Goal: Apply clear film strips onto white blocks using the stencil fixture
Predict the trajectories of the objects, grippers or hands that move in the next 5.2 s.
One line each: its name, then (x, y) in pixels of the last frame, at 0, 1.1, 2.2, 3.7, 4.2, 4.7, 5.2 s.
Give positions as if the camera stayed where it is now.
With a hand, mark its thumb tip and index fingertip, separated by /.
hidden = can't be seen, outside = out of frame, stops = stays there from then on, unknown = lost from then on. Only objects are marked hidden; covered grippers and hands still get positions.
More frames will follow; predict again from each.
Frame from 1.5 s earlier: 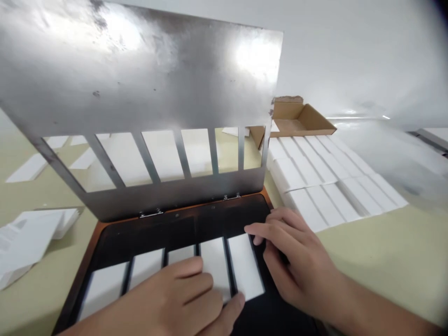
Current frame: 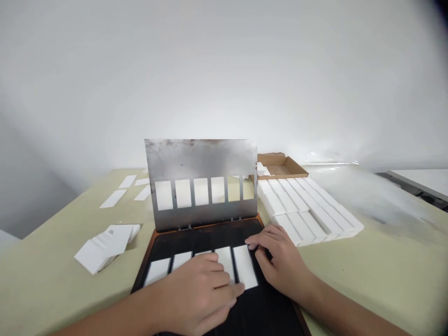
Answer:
right hand: (262, 247)/(247, 247) (247, 259)/(240, 249) (251, 252)/(247, 252) (259, 259)/(242, 261) (255, 254)/(243, 257) (253, 253)/(243, 256) (252, 255)/(244, 260)

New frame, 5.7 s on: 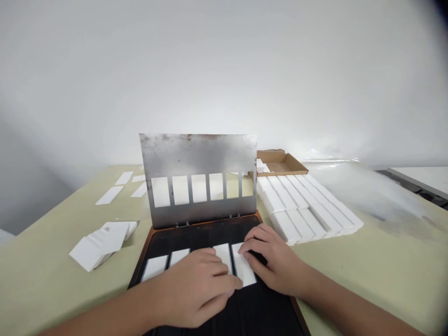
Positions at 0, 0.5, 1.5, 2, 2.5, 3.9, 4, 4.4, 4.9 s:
white rectangular block: (244, 265) (244, 265) (243, 265) (248, 287) (253, 316) (253, 319) (253, 320) (254, 318) (253, 311)
left hand: (225, 291)/(242, 291) (226, 291)/(243, 290) (227, 292)/(245, 282) (230, 318)/(248, 308) outside outside outside outside outside/(255, 335)
right hand: (250, 254)/(242, 259) (256, 248)/(244, 248) (259, 244)/(249, 251) (257, 253)/(241, 258) (257, 293)/(239, 300) (252, 302)/(243, 306) (252, 302)/(245, 304) (248, 314)/(244, 303) (254, 286)/(251, 286)

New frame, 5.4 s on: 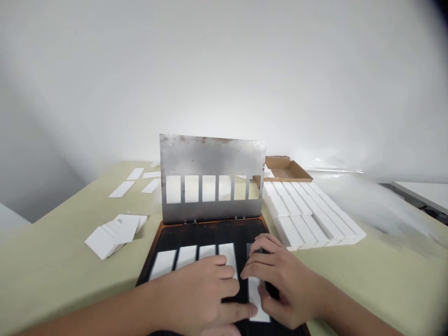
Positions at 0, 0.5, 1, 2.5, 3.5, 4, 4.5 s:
white rectangular block: (258, 297) (252, 280) (251, 279) (256, 279) (256, 279) (256, 283) (255, 279)
clear film strip: (253, 259) (243, 248) (244, 247) (252, 249) (252, 249) (251, 248) (245, 244)
left hand: outside/(254, 312) (241, 313)/(250, 294) (240, 302)/(250, 284) (243, 333)/(254, 307) (240, 324)/(255, 308) (242, 314)/(254, 286) (242, 301)/(255, 273)
right hand: (266, 295)/(245, 286) (262, 274)/(241, 267) (256, 300)/(242, 271) (254, 267)/(246, 261) (257, 320)/(245, 269) (253, 270)/(247, 266) (251, 268)/(239, 257)

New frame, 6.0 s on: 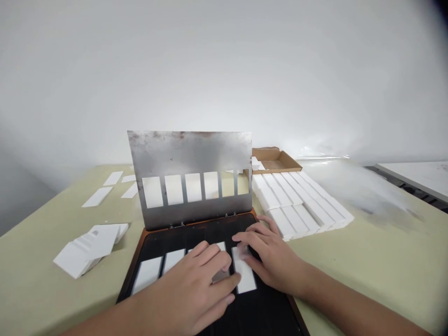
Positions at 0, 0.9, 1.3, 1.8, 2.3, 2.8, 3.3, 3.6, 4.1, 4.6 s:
left hand: (231, 294)/(238, 280) (230, 290)/(242, 278) (229, 291)/(242, 279) (229, 291)/(241, 280) (227, 287)/(239, 279) (227, 275)/(241, 268) (227, 278)/(242, 271) (226, 279)/(242, 273) (226, 280)/(250, 269) (216, 278)/(247, 272)
right hand: (244, 253)/(235, 245) (244, 268)/(244, 271) (243, 269)/(245, 270) (243, 268)/(244, 271) (247, 277)/(244, 279) (248, 264)/(254, 274) (261, 241)/(256, 256) (260, 242)/(259, 263) (260, 241)/(254, 259) (264, 235)/(258, 252)

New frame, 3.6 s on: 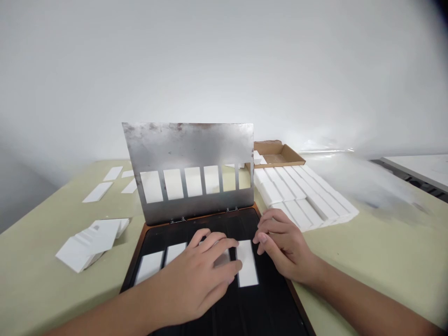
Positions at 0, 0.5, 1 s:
left hand: (228, 273)/(243, 267) (228, 274)/(252, 263) (218, 271)/(249, 266)
right hand: (262, 236)/(261, 257) (262, 235)/(256, 253) (266, 229)/(260, 246)

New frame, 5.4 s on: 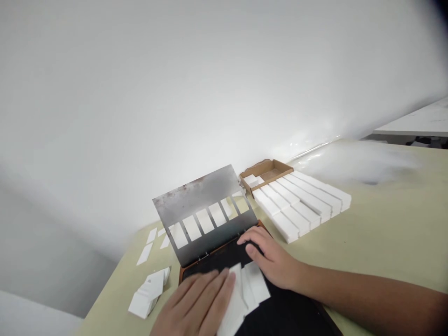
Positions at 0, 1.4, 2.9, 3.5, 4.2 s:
bunch of white blocks: hidden (245, 297) (230, 298) (239, 294) (241, 299)
right hand: (247, 246)/(240, 246) (258, 226)/(250, 245) outside/(226, 271) (247, 311)/(227, 259) (251, 307)/(229, 273)

